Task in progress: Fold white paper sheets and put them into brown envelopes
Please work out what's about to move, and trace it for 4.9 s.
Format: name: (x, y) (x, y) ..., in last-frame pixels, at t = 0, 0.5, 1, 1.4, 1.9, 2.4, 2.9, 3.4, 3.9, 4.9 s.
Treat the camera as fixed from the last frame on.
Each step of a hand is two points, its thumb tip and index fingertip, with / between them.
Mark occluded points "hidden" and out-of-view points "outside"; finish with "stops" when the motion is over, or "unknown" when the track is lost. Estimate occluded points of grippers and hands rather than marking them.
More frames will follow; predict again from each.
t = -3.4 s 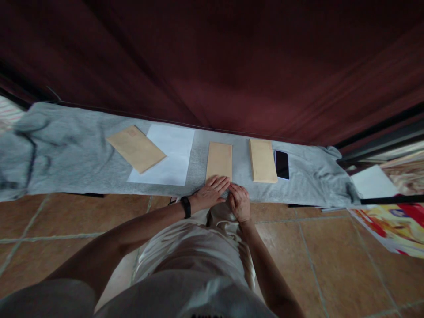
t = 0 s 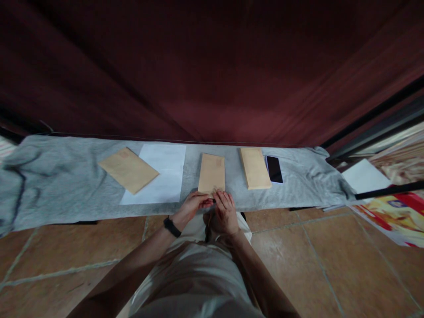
left hand: (212, 197)/(211, 197) (203, 195)/(201, 195) (216, 184)/(218, 175) (220, 176)/(221, 165) (222, 171)/(222, 161) (220, 180)/(225, 172) (220, 186)/(223, 175) (221, 185)/(223, 176) (221, 186)/(223, 175) (202, 195)/(204, 183)

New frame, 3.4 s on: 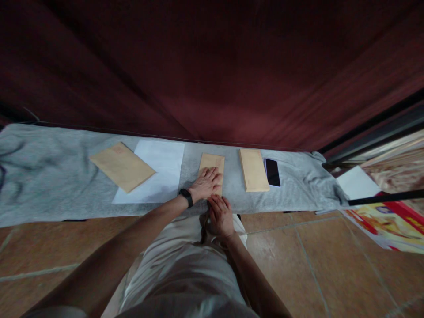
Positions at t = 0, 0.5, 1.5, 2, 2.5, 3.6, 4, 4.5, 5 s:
brown envelope: (211, 175) (211, 176) (211, 176) (211, 175) (212, 176) (217, 175) (226, 171) (214, 181) (221, 181)
left hand: (219, 187)/(221, 176) (218, 187)/(221, 176) (200, 195)/(202, 184) (204, 196)/(199, 178) (206, 196)/(201, 194) (201, 190)/(201, 191) (201, 187)/(201, 185) (206, 185)/(203, 183) (210, 191)/(207, 187)
right hand: (212, 210)/(207, 199) (212, 210)/(207, 199) (215, 209)/(213, 197) (215, 209)/(213, 197) (215, 208)/(213, 197) (222, 198)/(217, 189) (245, 189)/(244, 188) (226, 200)/(225, 199) (230, 198)/(233, 204)

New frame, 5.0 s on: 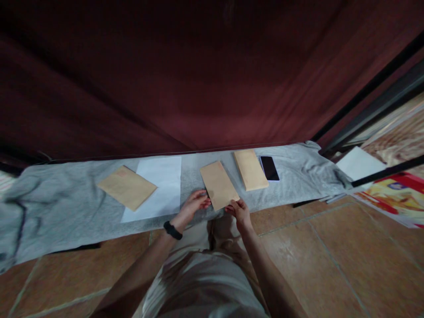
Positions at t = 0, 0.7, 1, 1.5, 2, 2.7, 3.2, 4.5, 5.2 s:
brown envelope: (219, 185) (227, 178) (241, 172) (251, 168) stops
white paper sheet: (155, 187) (155, 187) (155, 187) (155, 187) (155, 187) (155, 187) (155, 188) (209, 183) (208, 184)
left hand: (210, 196)/(208, 193) (225, 199)/(219, 194) (239, 191)/(233, 187) (248, 185)/(246, 180) (248, 186)/(243, 177) (203, 200)/(199, 188) (170, 213)/(174, 204) (214, 211)/(218, 212) (220, 189)/(222, 180)
right hand: (231, 199)/(235, 205) (239, 195)/(242, 198) (255, 189)/(257, 186) (266, 184)/(269, 183) (266, 185)/(268, 183) (260, 197)/(261, 191) (233, 200)/(230, 196) (232, 191)/(231, 188) (215, 203)/(214, 193)

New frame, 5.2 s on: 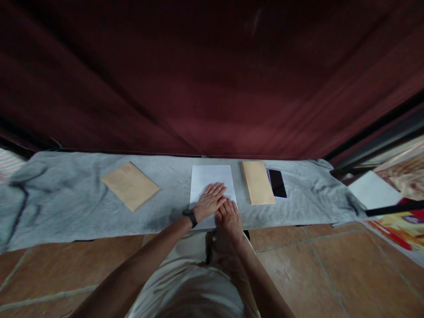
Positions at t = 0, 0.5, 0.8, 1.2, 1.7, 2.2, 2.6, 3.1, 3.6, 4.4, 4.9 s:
white paper sheet: (212, 193) (212, 194) (212, 194) (213, 193) (212, 194) (212, 194) (210, 199) (208, 202) (208, 196) (209, 189) (210, 187)
left hand: (224, 200)/(227, 190) (208, 179)/(208, 170) (205, 187)/(205, 176) (211, 211)/(212, 198) (193, 215)/(192, 200) (193, 225)/(202, 216) (187, 232)/(200, 226) (182, 229)/(198, 214) (188, 215)/(192, 216) (191, 193)/(189, 198) (191, 190)/(189, 194)
right hand: (218, 213)/(217, 203) (218, 212)/(218, 199) (220, 210)/(219, 198) (214, 197)/(214, 187) (229, 204)/(234, 193) (230, 224)/(231, 208) (235, 230)/(231, 214) (236, 234)/(224, 220) (232, 217)/(226, 214) (230, 196)/(231, 201) (229, 192)/(231, 196)

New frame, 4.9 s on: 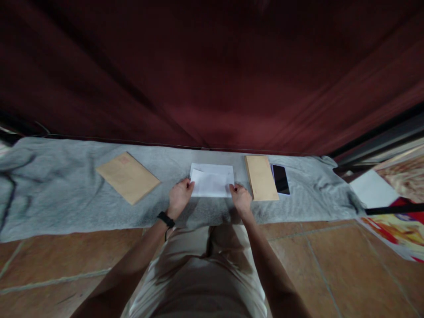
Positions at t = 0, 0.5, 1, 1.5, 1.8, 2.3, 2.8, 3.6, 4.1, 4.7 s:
left hand: (193, 184)/(190, 188) (193, 178)/(190, 181) (193, 175)/(190, 178) (193, 175)/(190, 178) (193, 175)/(190, 178) (215, 179)/(214, 170) (201, 177)/(196, 167) (204, 182)/(205, 170) (207, 184)/(206, 172) (201, 171)/(202, 163)
right hand: (231, 186)/(233, 191) (231, 181)/(234, 186) (230, 179)/(234, 182) (230, 177)/(234, 172) (210, 183)/(212, 173) (213, 185)/(212, 174) (221, 183)/(227, 173) (218, 199)/(216, 188) (222, 198)/(224, 187) (225, 200)/(231, 188)

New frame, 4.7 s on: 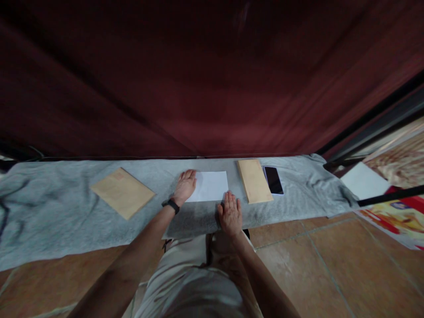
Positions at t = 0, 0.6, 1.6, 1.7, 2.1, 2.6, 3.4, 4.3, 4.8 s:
white paper sheet: (207, 186) (205, 188) (204, 197) stops
left hand: (195, 180)/(196, 172) (196, 178)/(195, 175) (193, 208)/(189, 209) (193, 208)/(190, 209) (193, 206)/(191, 207) (216, 202)/(217, 192) (210, 186)/(209, 177) (209, 221)/(212, 208) (192, 219)/(202, 208)
right hand: (220, 206)/(226, 193) (221, 205)/(225, 193) (227, 209)/(223, 198) (224, 211)/(220, 201) (221, 217)/(215, 205) stops

